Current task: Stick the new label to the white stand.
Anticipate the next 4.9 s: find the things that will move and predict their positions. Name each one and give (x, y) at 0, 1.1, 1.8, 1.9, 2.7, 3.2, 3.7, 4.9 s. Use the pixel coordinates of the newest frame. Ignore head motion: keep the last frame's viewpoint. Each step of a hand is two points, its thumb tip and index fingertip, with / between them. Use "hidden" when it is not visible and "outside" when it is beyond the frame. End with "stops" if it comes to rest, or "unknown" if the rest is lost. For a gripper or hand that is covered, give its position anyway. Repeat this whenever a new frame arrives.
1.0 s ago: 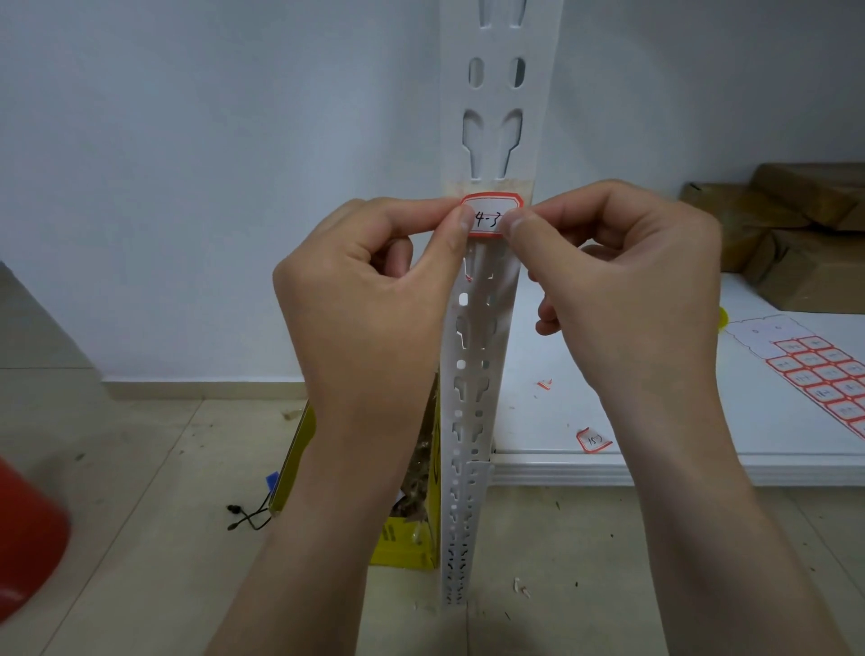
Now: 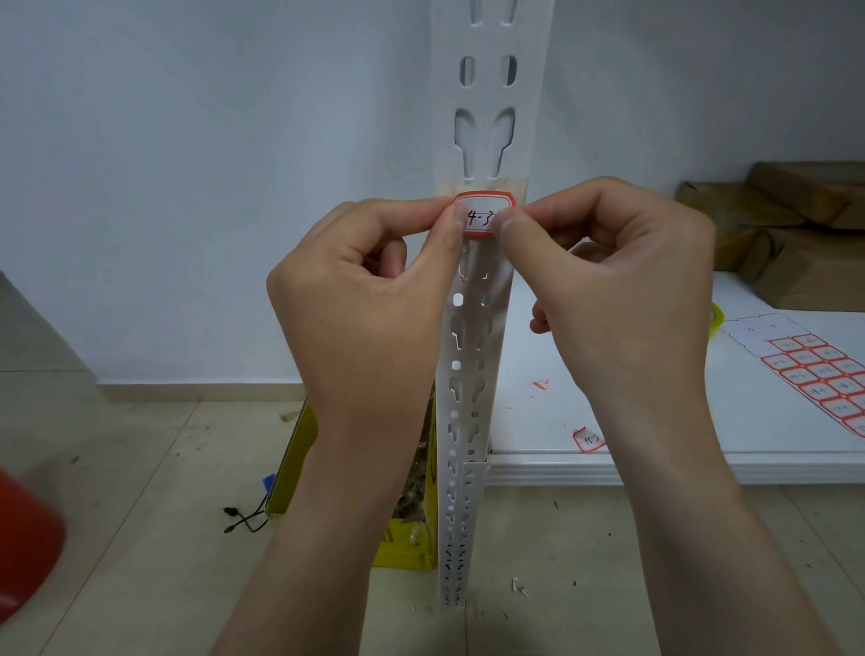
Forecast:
left hand: (461, 207)/(460, 192) (463, 204)/(451, 183) (463, 189)/(430, 163) (459, 185)/(437, 167) (441, 183)/(437, 164) (448, 223)/(417, 177) (458, 215)/(428, 178) (445, 177)/(454, 183)
right hand: (497, 194)/(512, 213) (497, 188)/(516, 215) (497, 184)/(528, 167) (493, 184)/(524, 171) (518, 191)/(523, 185) (511, 216)/(524, 178) (500, 216)/(524, 182) (512, 197)/(520, 190)

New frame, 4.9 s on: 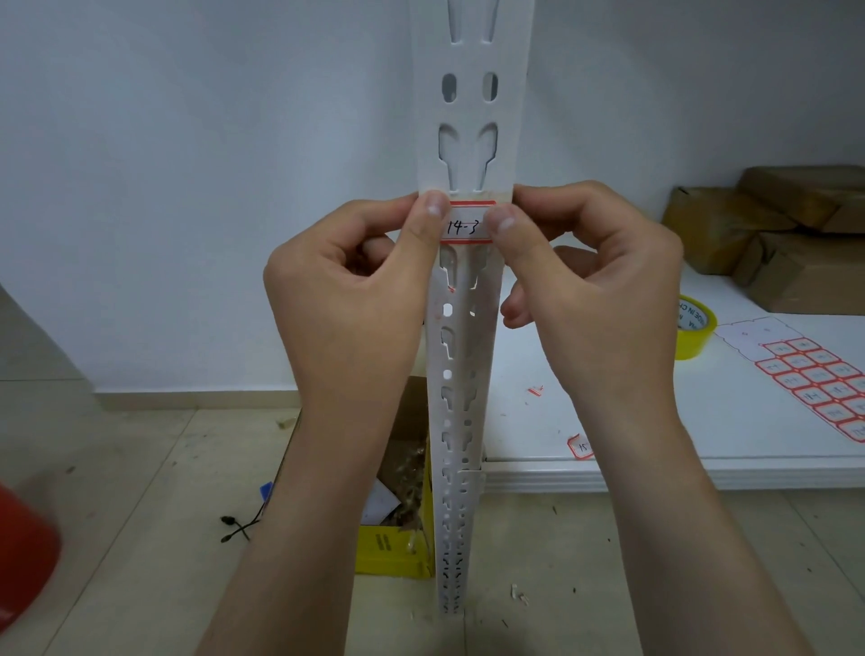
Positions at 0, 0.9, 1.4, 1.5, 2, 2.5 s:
left hand: (431, 190)/(440, 195) (435, 198)/(432, 203) (420, 233)/(410, 198) (423, 239)/(407, 199) (422, 239)/(413, 210) (402, 237)/(414, 206)
right hand: (498, 209)/(506, 202) (487, 195)/(504, 206) (493, 237)/(507, 202) (488, 236)/(507, 202) (482, 227)/(513, 204) (513, 255)/(501, 208)

